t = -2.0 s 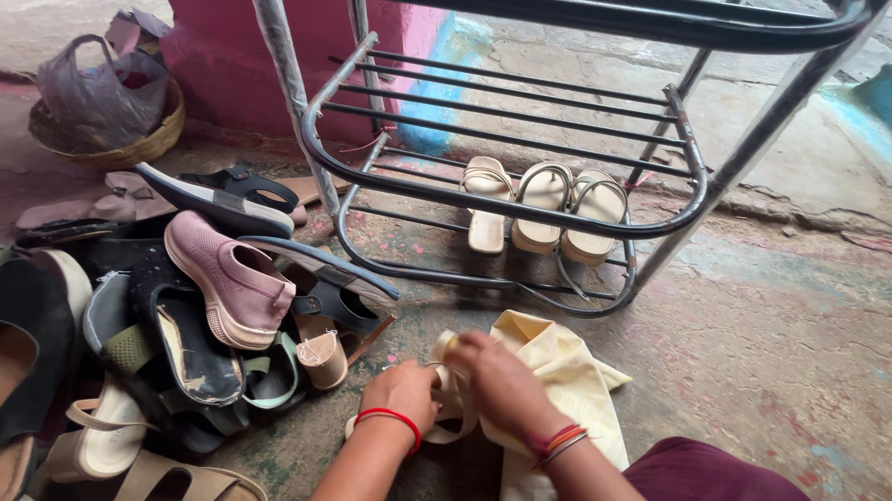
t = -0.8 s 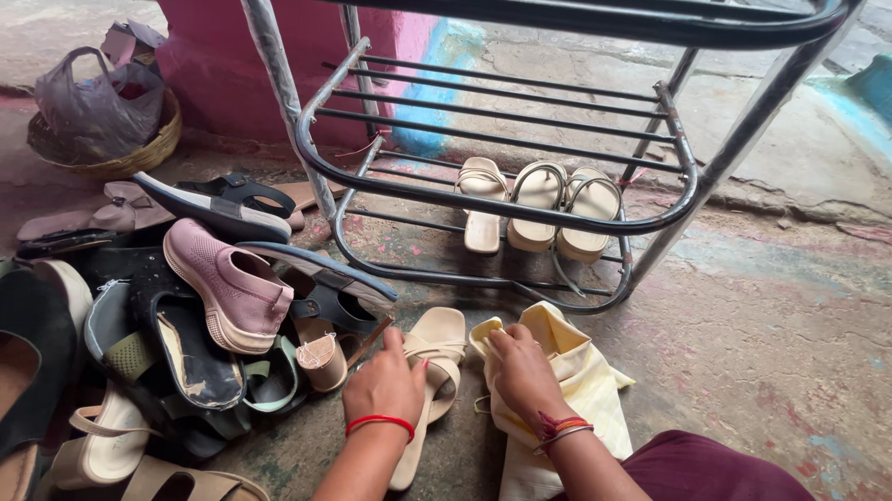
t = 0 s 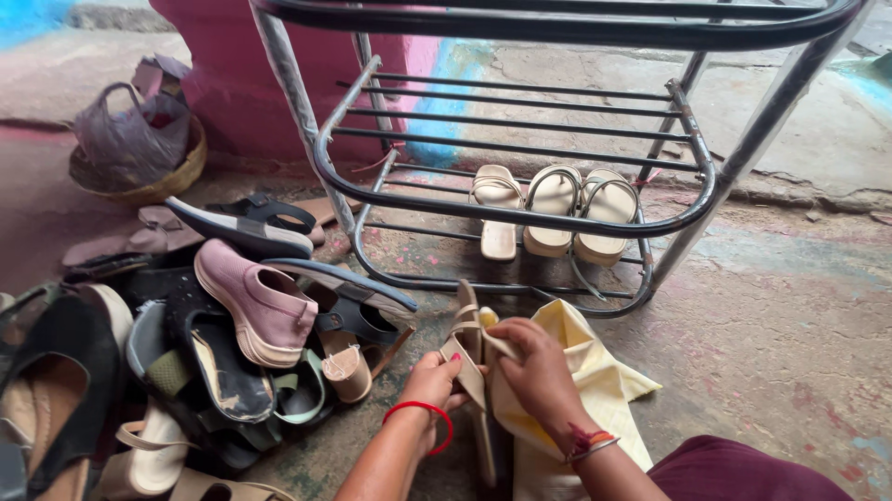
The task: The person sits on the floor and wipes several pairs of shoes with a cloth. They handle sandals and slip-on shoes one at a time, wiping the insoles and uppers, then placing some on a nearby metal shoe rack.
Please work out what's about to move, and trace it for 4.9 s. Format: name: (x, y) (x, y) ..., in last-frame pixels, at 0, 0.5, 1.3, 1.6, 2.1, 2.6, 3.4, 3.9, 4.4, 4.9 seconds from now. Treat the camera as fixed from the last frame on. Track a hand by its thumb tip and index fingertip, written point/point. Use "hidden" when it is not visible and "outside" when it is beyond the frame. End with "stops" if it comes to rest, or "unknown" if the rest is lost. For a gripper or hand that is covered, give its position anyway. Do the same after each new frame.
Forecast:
beige cross-strap sandal: (474, 383) (461, 391) (474, 387) (482, 372) (454, 364) (432, 316) (459, 304) (476, 244) (440, 199) (440, 199)
pale yellow cloth: (578, 390) (597, 389) (568, 401) (567, 401) (584, 393) (603, 379) (603, 379) (603, 379) (603, 379) (516, 387)
left hand: (457, 359)/(466, 356) (437, 357)/(445, 358) (464, 348)/(464, 369) (475, 361)/(465, 378) (487, 366)/(477, 357) (429, 311)/(440, 316) (404, 312)/(392, 299) (404, 303)/(387, 284) (427, 310)/(412, 292) (389, 307)/(388, 315)
right hand: (503, 356)/(492, 333) (477, 382)/(469, 359) (525, 345)/(516, 334) (552, 319)/(540, 310) (540, 340)/(539, 331) (467, 367)/(479, 329) (477, 291)/(485, 279) (496, 244)/(518, 213) (500, 329)/(487, 291) (536, 385)/(528, 311)

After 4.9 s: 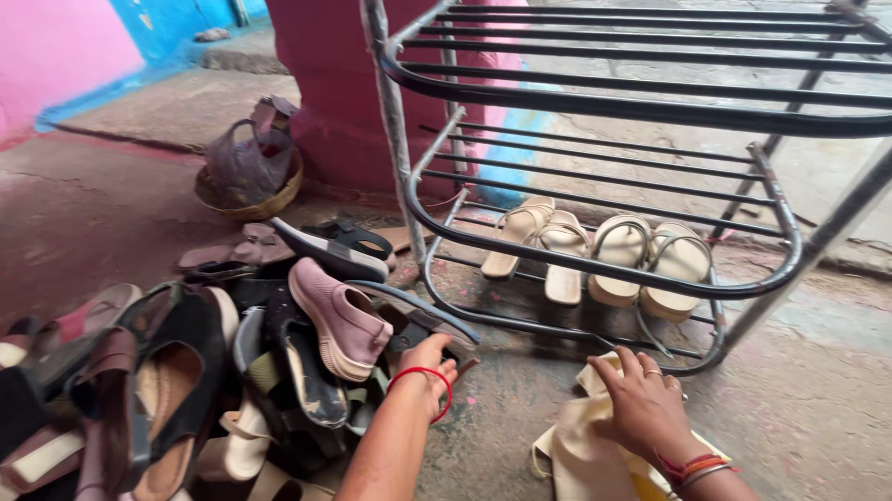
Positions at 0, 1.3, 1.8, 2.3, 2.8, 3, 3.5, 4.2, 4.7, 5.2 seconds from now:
pale yellow cloth: (596, 438) (620, 494) outside outside outside outside outside outside (644, 496) (659, 491)
navy thong sandal with grey sole: (415, 320) (519, 410) (519, 426) (529, 418) (533, 418) (532, 418) (530, 433) (534, 428) (535, 426) (534, 419)
left hand: (447, 335)/(442, 342) (492, 408)/(488, 400) (500, 428)/(517, 393) (510, 419)/(518, 384) (510, 422)/(523, 384) (516, 423)/(517, 380) (522, 434)/(532, 409) (527, 447)/(543, 412) (526, 454)/(543, 417) (511, 403)/(521, 407)
right hand: (596, 434)/(591, 356) (578, 388)/(561, 368) (518, 435)/(516, 406) (522, 437)/(515, 412) (532, 430)/(529, 407) (533, 424)/(531, 402) (536, 421)/(535, 400) (564, 407)/(564, 394) (577, 402)/(578, 390) (546, 422)/(544, 407)

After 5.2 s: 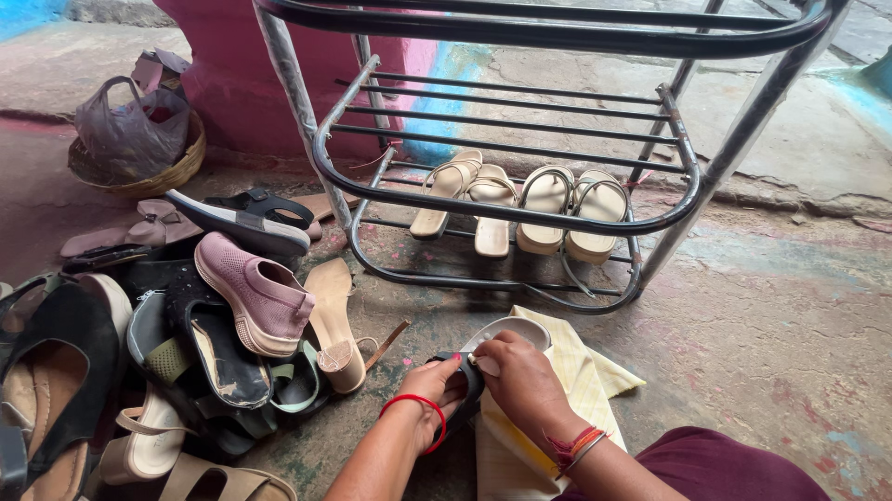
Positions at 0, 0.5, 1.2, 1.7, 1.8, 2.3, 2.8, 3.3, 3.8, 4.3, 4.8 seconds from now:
pale yellow cloth: (551, 404) (550, 412) (560, 404) (539, 418) (539, 422) (552, 405) (565, 408) (567, 405) (566, 406) (569, 394) (571, 389)
navy thong sandal with grey sole: (474, 370) (457, 362) (463, 366) (450, 353) (452, 351) (462, 350) (446, 375) (465, 397) (464, 405) stops
left hand: (455, 359)/(465, 362) (455, 357)/(458, 361) (453, 343)/(462, 361) (463, 364)/(455, 356) (466, 366)/(464, 353) (460, 368)/(449, 337) (417, 342)/(424, 329) (450, 358)/(462, 347) (455, 372)/(466, 366) (476, 388)/(459, 372) (464, 380)/(449, 347)
right hand: (483, 370)/(481, 357) (489, 359)/(488, 344) (473, 376)/(468, 358) (516, 338)/(508, 324) (499, 356)/(490, 341) (479, 375)/(472, 358) (561, 326)/(560, 309) (496, 340)/(489, 330) (499, 349)/(499, 336) (496, 360)/(494, 345) (478, 376)/(473, 362)

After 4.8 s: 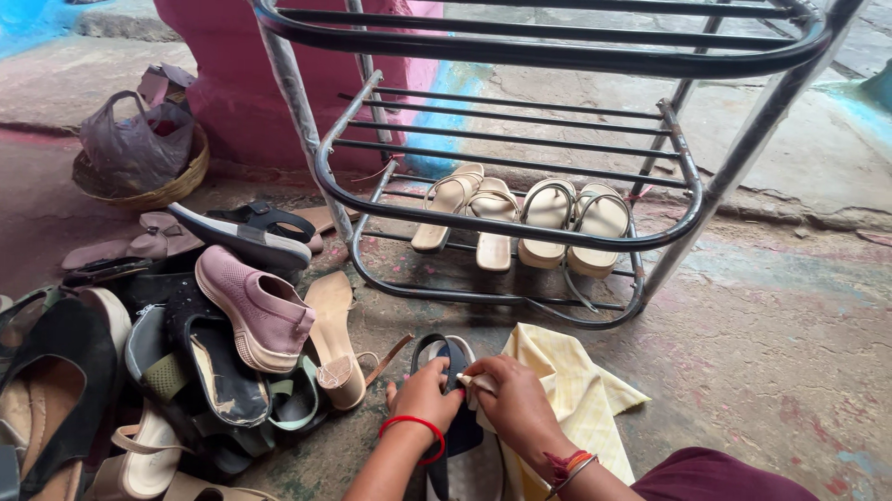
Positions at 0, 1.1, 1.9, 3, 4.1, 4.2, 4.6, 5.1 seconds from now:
pale yellow cloth: (571, 404) (569, 405) (558, 408) (547, 417) (537, 425) (534, 426) (535, 426) (530, 432)
navy thong sandal with grey sole: (460, 420) (454, 419) (435, 417) (452, 324) (433, 354) (434, 355) (459, 339) (441, 333)
left hand: (463, 393)/(448, 359) (474, 395)/(466, 346) (447, 342)/(457, 359) (490, 385)/(481, 368) (442, 361)/(435, 370) (440, 360)/(437, 367) (451, 358)/(450, 363) (438, 345)/(433, 355)
right hand: (477, 390)/(472, 375) (484, 375)/(476, 361) (467, 379)/(467, 360) (501, 358)/(496, 343) (464, 402)/(454, 392) (480, 382)/(470, 376) (477, 379)/(466, 353) (469, 383)/(466, 353)

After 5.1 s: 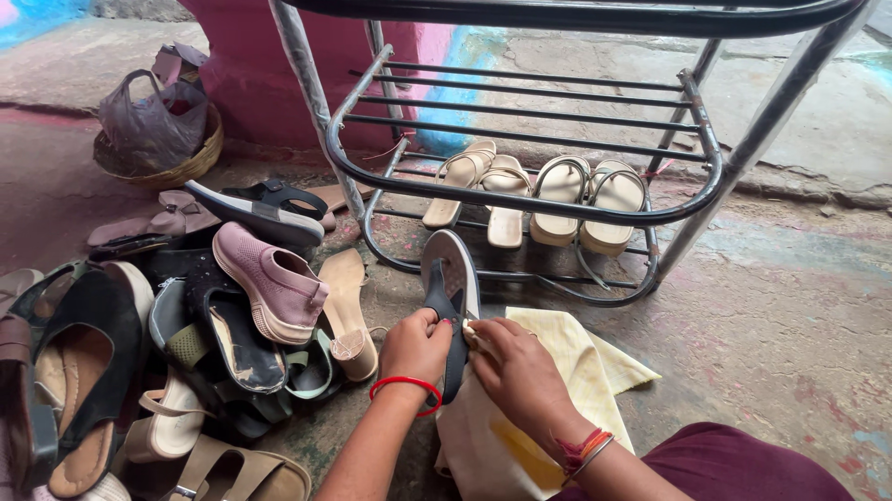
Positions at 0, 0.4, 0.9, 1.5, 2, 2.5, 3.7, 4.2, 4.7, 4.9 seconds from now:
pale yellow cloth: (537, 404) (529, 421) (539, 404) (556, 398) (552, 402) (549, 403) (539, 412) (528, 408) (536, 413) (542, 398)
navy thong sandal with grey sole: (449, 309) (441, 313) (469, 327) (477, 360) (477, 365) (474, 363) (473, 360) (453, 347) (449, 361) (446, 360)
left hand: (446, 321)/(441, 330) (446, 316)/(436, 324) (480, 336)/(479, 319) (479, 382)/(471, 359) (468, 346)/(474, 356) (465, 355)/(470, 359) (461, 358)/(467, 364) (440, 346)/(437, 341) (427, 364)/(429, 363) (426, 359)/(433, 362)
right hand: (477, 357)/(474, 328) (538, 367)/(533, 361) (522, 310)/(517, 290) (496, 359)/(489, 345) (480, 357)/(477, 347) (484, 360)/(486, 351) (531, 338)/(531, 335) (549, 298)/(552, 289) (513, 364)/(509, 368) (477, 359)/(465, 357)

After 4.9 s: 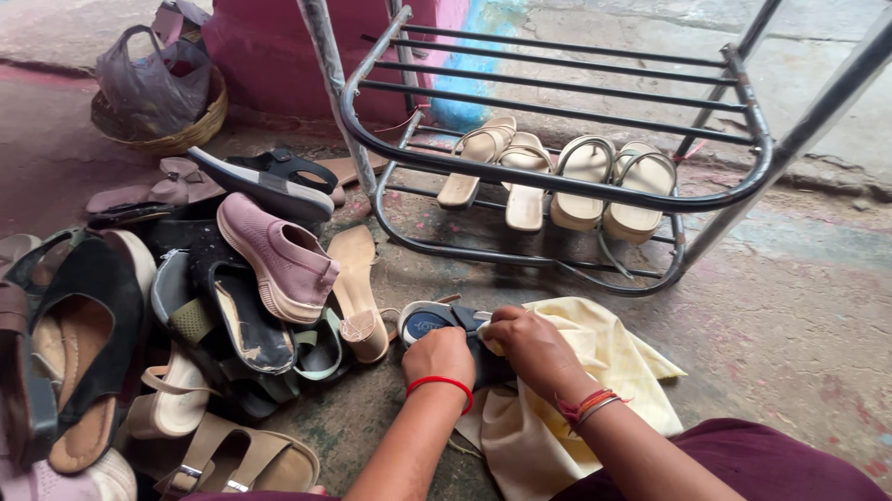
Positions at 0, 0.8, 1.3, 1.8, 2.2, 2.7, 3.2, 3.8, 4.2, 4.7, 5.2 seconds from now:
pale yellow cloth: (574, 390) (576, 394) (570, 397) (560, 411) (565, 407) (574, 395) (573, 396) (575, 399) (588, 391) (590, 387) (585, 398)
left hand: (451, 343)/(457, 346) (454, 346)/(463, 341) (457, 344)/(463, 333) (472, 336)/(464, 319) (493, 372)/(466, 308) (484, 352)/(445, 313) (488, 357)/(456, 331) (475, 341)/(446, 336) (473, 339)/(450, 337) (477, 339)/(446, 301) (487, 374)/(462, 354)
right hand: (506, 345)/(493, 343) (516, 334)/(504, 333) (520, 334)/(508, 334) (560, 373)/(553, 375) (576, 345)/(571, 337) (515, 352)/(511, 353) (512, 350)/(517, 342) (531, 331)/(525, 319) (496, 382)/(490, 387) (500, 345)/(496, 346) (573, 324)/(570, 319)

